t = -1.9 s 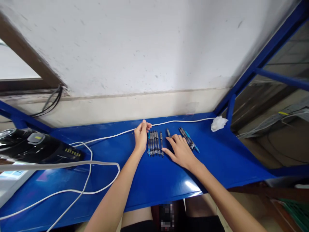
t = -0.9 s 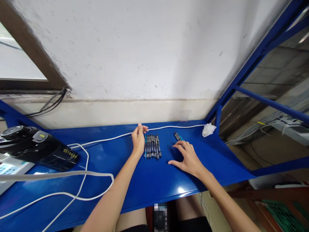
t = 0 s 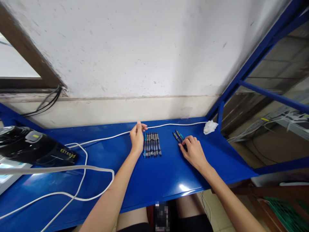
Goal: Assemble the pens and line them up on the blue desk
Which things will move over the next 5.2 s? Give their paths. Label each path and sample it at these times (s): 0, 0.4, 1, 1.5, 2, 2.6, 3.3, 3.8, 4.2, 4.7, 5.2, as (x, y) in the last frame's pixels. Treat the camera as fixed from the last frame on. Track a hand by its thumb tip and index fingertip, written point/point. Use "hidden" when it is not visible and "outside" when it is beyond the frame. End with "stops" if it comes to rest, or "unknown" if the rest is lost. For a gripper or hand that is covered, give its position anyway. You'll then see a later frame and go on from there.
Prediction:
black and grey click pen: (180, 141) (175, 133) (155, 126) (158, 128) (159, 127) (158, 128) (160, 126) (155, 124) stops
left hand: (139, 122)/(146, 127) (141, 122)/(146, 126) (152, 124)/(154, 122) (154, 126)/(151, 126) (154, 126)/(152, 127) (154, 125)/(153, 126) (156, 128)/(155, 125) (147, 121)/(146, 125) (145, 121)/(144, 123) (150, 122)/(149, 125) (146, 121)/(145, 123)
right hand: (180, 144)/(182, 145) (180, 138)/(180, 138) (156, 132)/(155, 134) (156, 133)/(157, 136) (158, 132)/(157, 134) (158, 132)/(158, 133) (158, 132)/(156, 129) (159, 130)/(157, 128) stops

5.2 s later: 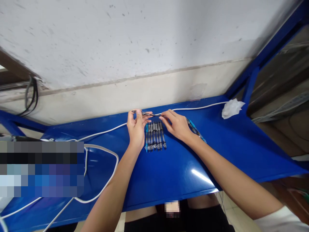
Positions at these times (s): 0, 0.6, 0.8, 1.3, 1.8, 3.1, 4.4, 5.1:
black and grey click pen: (150, 115) (157, 117) (157, 116) (157, 115) (158, 116) (158, 116) (183, 118) (178, 128)
left hand: (141, 109)/(142, 112) (156, 115)/(157, 114) (157, 116)/(157, 111) (156, 115)/(157, 111) (156, 115)/(157, 111) (156, 115)/(157, 112) (143, 111)/(150, 115) (145, 112)/(149, 117)
right hand: (162, 118)/(160, 117) (160, 121)/(161, 121) (160, 120)/(158, 118) (160, 120)/(159, 119) (160, 120)/(159, 119) (162, 117)/(159, 126) (190, 101)/(192, 113) (171, 132)/(170, 125)

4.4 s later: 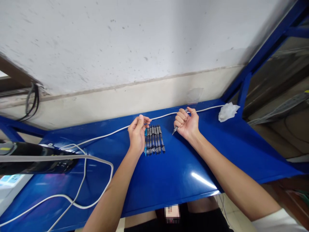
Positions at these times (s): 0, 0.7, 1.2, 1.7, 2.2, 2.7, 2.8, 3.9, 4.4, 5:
black and grey click pen: (181, 122) (176, 132) (165, 137) (165, 137) (165, 137) (165, 137) (165, 137) (165, 137) (165, 137) hidden
black and grey click pen: (190, 131) (190, 131) (190, 131) (190, 131) (192, 131) (186, 127) (185, 123) (146, 193) (142, 185) (151, 139)
left hand: (142, 116)/(148, 120) (143, 117)/(148, 121) (160, 127)/(162, 122) (170, 139)/(172, 136) (191, 130)/(186, 121) (188, 130)/(184, 123) (186, 129)/(186, 126) (143, 189)/(145, 172) (136, 184)/(144, 169) (149, 138)/(150, 134)
right hand: (187, 106)/(189, 117) (169, 136)/(169, 129) (186, 212)/(178, 202) (179, 203)/(176, 194) (185, 205)/(178, 199) (183, 210)/(179, 203) (183, 214)/(179, 206) (177, 196)/(176, 193) (177, 202)/(177, 193) (179, 214)/(176, 207)

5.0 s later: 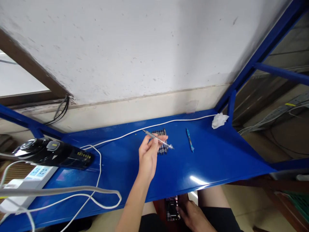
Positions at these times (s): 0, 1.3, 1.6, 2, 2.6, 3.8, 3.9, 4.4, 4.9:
black and grey click pen: (159, 140) (163, 130) (163, 129) (161, 131) (163, 129) stops
left hand: (157, 139)/(157, 136) (159, 126)/(162, 123) (160, 126)/(162, 126) (160, 127)/(160, 129) (163, 128)/(161, 129) (159, 126)/(157, 128) (158, 125)/(156, 127) (156, 125)/(156, 126) (161, 126)/(159, 126)
right hand: (179, 207)/(176, 202) (165, 132)/(163, 137) (165, 133)/(162, 135) (164, 134)/(165, 136) (165, 133)/(165, 133) (167, 130)/(167, 130) (167, 130)/(167, 128) (167, 130)/(165, 128) (167, 130)/(167, 128)

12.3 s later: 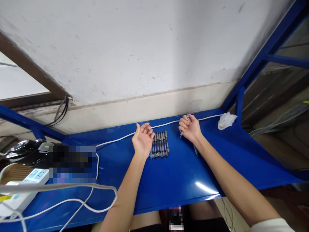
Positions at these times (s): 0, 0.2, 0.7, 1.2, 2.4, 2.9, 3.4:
black and grey click pen: (184, 126) (189, 125) (188, 127) (178, 119) (170, 142) (173, 142) (176, 145)
light blue click pen: (195, 148) (195, 148) (195, 148) (195, 148) (195, 148) (195, 148) (190, 143)
left hand: (137, 123)/(147, 124) (138, 123)/(149, 125) (137, 124)/(148, 125) (171, 142)/(173, 139) (163, 133)/(162, 134) (172, 144)/(176, 140) (179, 150)/(182, 145)
right hand: (187, 111)/(189, 119) (194, 113)/(195, 122) (194, 114)/(194, 123) (185, 111)/(179, 117) (172, 145)/(170, 144) (177, 128)/(175, 127) (184, 133)/(188, 136)

